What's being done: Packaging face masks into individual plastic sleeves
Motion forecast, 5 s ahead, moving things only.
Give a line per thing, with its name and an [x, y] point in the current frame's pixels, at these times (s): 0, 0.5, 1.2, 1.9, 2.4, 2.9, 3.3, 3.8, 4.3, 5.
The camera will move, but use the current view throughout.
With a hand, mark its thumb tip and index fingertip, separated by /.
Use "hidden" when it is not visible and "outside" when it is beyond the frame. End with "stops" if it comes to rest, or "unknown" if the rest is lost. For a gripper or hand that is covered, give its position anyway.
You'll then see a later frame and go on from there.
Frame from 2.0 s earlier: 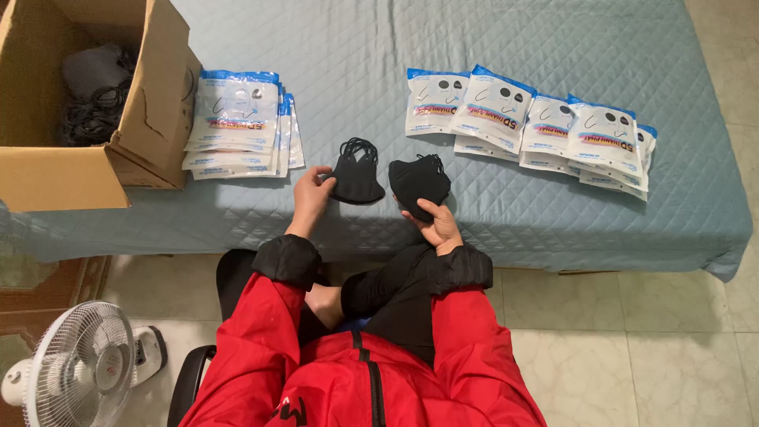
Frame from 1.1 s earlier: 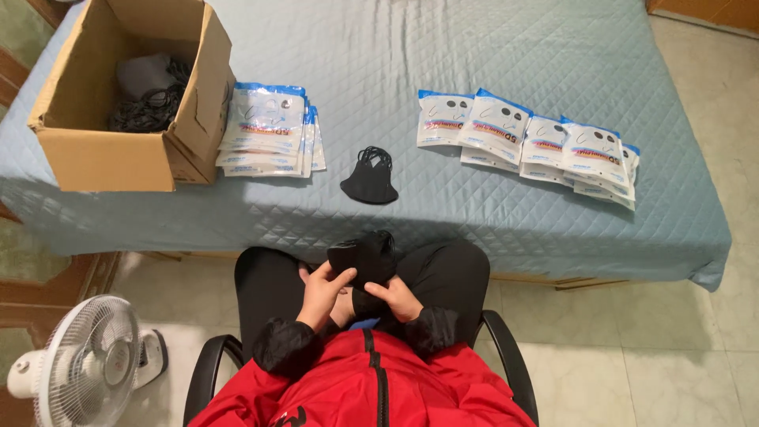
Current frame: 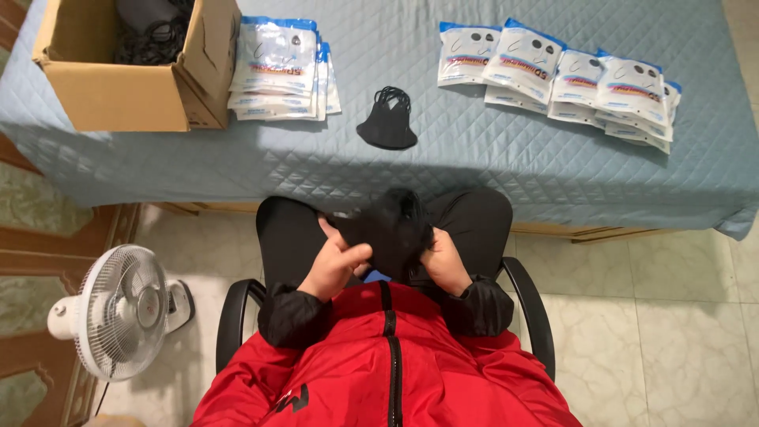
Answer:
bunch of black face masks: [384, 232] [405, 250] [403, 240] [406, 236] [406, 238] [364, 199] [398, 233] [431, 182] [444, 151] [446, 150]
left hand: [367, 251]/[370, 235] [382, 259]/[378, 237] [395, 262]/[408, 257] [384, 239]/[372, 198] [391, 240]/[358, 195] [369, 224]/[367, 192] [401, 264]/[420, 239] [400, 208]/[399, 182] [421, 156]/[414, 128] [422, 143]/[417, 136]
right hand: [404, 243]/[398, 237] [486, 225]/[432, 216] [412, 250]/[400, 240] [421, 223]/[399, 222] [414, 228]/[403, 227] [408, 230]/[367, 240] [415, 222]/[393, 221] [454, 168]/[420, 176] [465, 139]/[437, 144] [462, 142]/[441, 143]

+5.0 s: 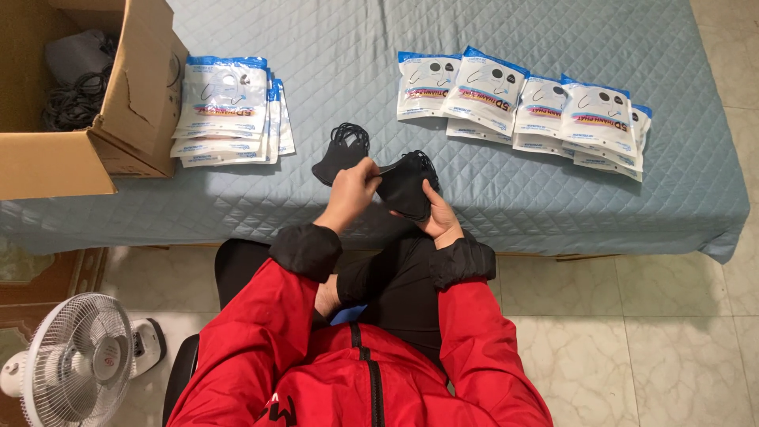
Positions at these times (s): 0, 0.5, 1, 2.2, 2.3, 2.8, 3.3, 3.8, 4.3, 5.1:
bunch of black face masks: [407, 186] [409, 173] [412, 174] [411, 183] [412, 183] [414, 184] [391, 170] [384, 174] [408, 164] [402, 170]
black face mask: [402, 180] [344, 152] [343, 154] [354, 134] [347, 143] [343, 158] [331, 152] stops
left hand: [380, 182]/[375, 175] [321, 162]/[318, 154] [321, 163]/[320, 155] [333, 139]/[333, 133] [328, 150]/[326, 143] [324, 161]/[322, 154] [351, 193]/[330, 143] [353, 192]/[337, 148] [354, 189]/[347, 162] [373, 175]/[368, 153]
right hand: [423, 178]/[402, 179] [427, 181]/[414, 174] [420, 191]/[418, 180] [412, 197]/[410, 179] [411, 196]/[410, 178] [414, 196]/[411, 182] [388, 187]/[389, 167] [382, 189]/[384, 161] [420, 171]/[407, 162] [410, 179]/[401, 168]

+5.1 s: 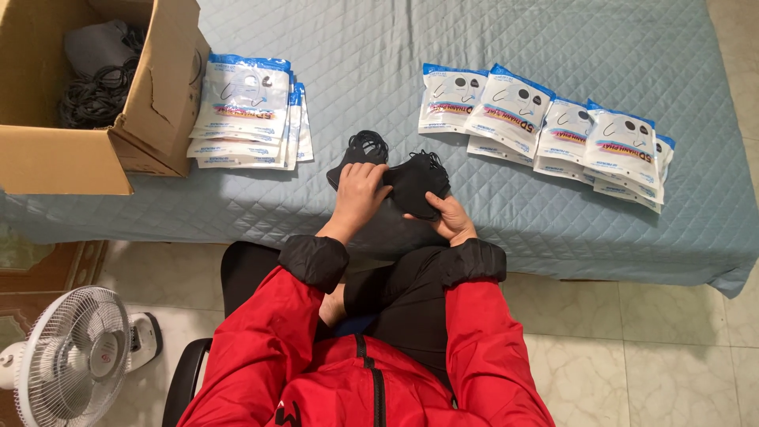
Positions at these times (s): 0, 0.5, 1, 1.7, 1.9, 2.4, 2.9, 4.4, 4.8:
black face mask: hidden [413, 180] [382, 150] [361, 170] [362, 170] [359, 164] [359, 164] hidden hidden
left hand: [389, 188]/[386, 166] [388, 184]/[384, 180] [348, 151]/[348, 146] [334, 171]/[332, 168] [333, 173]/[333, 169] [377, 175]/[374, 157] [391, 184]/[386, 164] [339, 171]/[337, 161] [362, 163]/[360, 151]

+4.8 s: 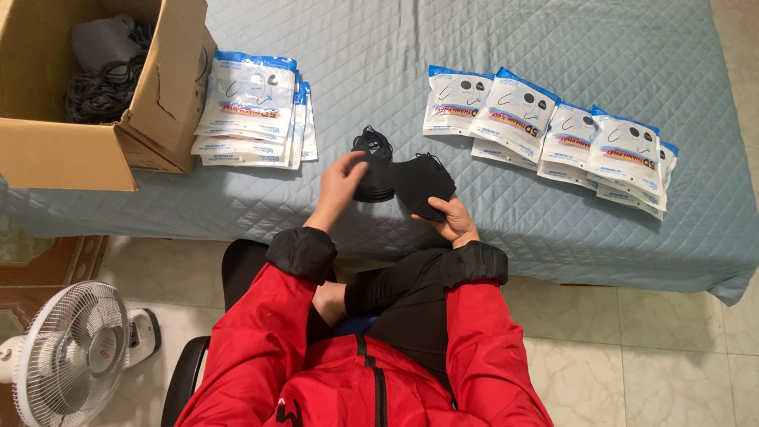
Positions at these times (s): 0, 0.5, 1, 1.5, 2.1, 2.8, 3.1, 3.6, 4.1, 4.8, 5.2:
black face mask: hidden hidden [399, 171] [367, 164] [368, 170] [358, 162] [358, 162] hidden hidden hidden hidden
black face mask: hidden hidden hidden hidden hidden hidden hidden [405, 169] [367, 165] [374, 173] [374, 173]
left hand: [366, 164]/[364, 152] [396, 179]/[391, 161] [372, 167]/[374, 159] [341, 170]/[338, 159] [342, 174]/[342, 161] [395, 179]/[387, 154] [399, 186]/[395, 166] [377, 168]/[376, 162] [342, 170]/[340, 161] [360, 174]/[354, 151] [384, 191]/[377, 167]

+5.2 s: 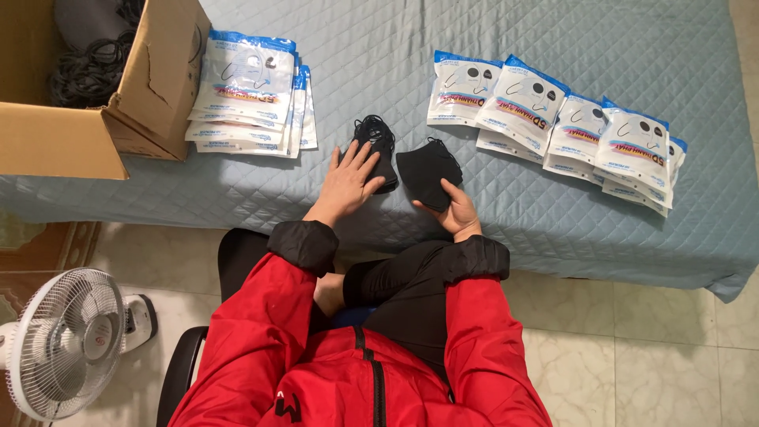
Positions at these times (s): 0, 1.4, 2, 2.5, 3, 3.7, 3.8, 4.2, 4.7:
black face mask: hidden hidden hidden hidden [423, 169] [364, 152] stops
left hand: [385, 178]/[378, 154] [342, 158]/[342, 144] [341, 161]/[341, 147] [399, 171]/[392, 144] [400, 175]/[400, 173] [338, 158]/[338, 143] [340, 159]/[340, 142] [341, 160]/[341, 141] [339, 153]/[340, 137]
right hand: [441, 178]/[428, 172] [436, 182]/[427, 176] [434, 185]/[427, 174] [429, 188]/[425, 171] [430, 186]/[425, 171] [435, 181]/[427, 173] [435, 182]/[427, 174] [435, 180]/[428, 172] [453, 167]/[427, 168]

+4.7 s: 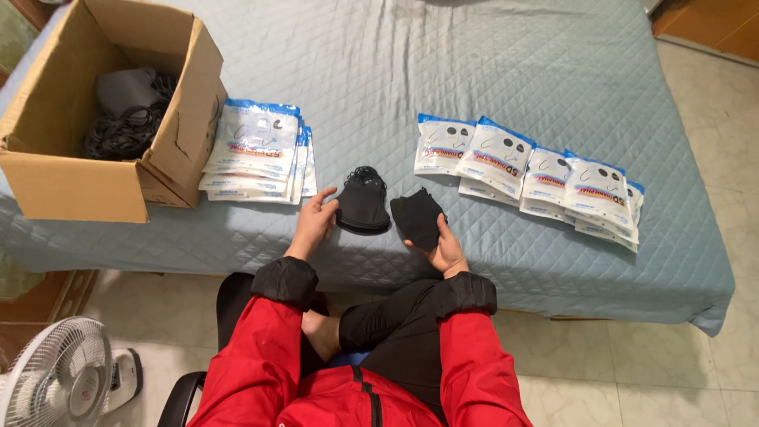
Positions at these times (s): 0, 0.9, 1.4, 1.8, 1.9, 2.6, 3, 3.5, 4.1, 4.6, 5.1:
black face mask: hidden hidden hidden hidden hidden [416, 211] [376, 180] [362, 201] [364, 199] [364, 199] hidden
left hand: [336, 201]/[337, 187] [336, 203]/[339, 190] [338, 199]/[341, 188] [392, 209]/[387, 191] [399, 215]/[392, 195] [382, 203]/[384, 199] [343, 182]/[339, 180] [336, 205]/[337, 194] [354, 201]/[355, 190] [388, 212]/[385, 198] [367, 194]/[369, 188]
right hand: [439, 212]/[416, 214] [422, 223]/[416, 211] [420, 225]/[415, 213] [418, 227]/[416, 211] [417, 228]/[416, 211] [418, 226]/[412, 217] [421, 230]/[419, 217] [427, 227]/[424, 215] [426, 224]/[421, 213] [418, 227]/[415, 213] [420, 226]/[416, 213]

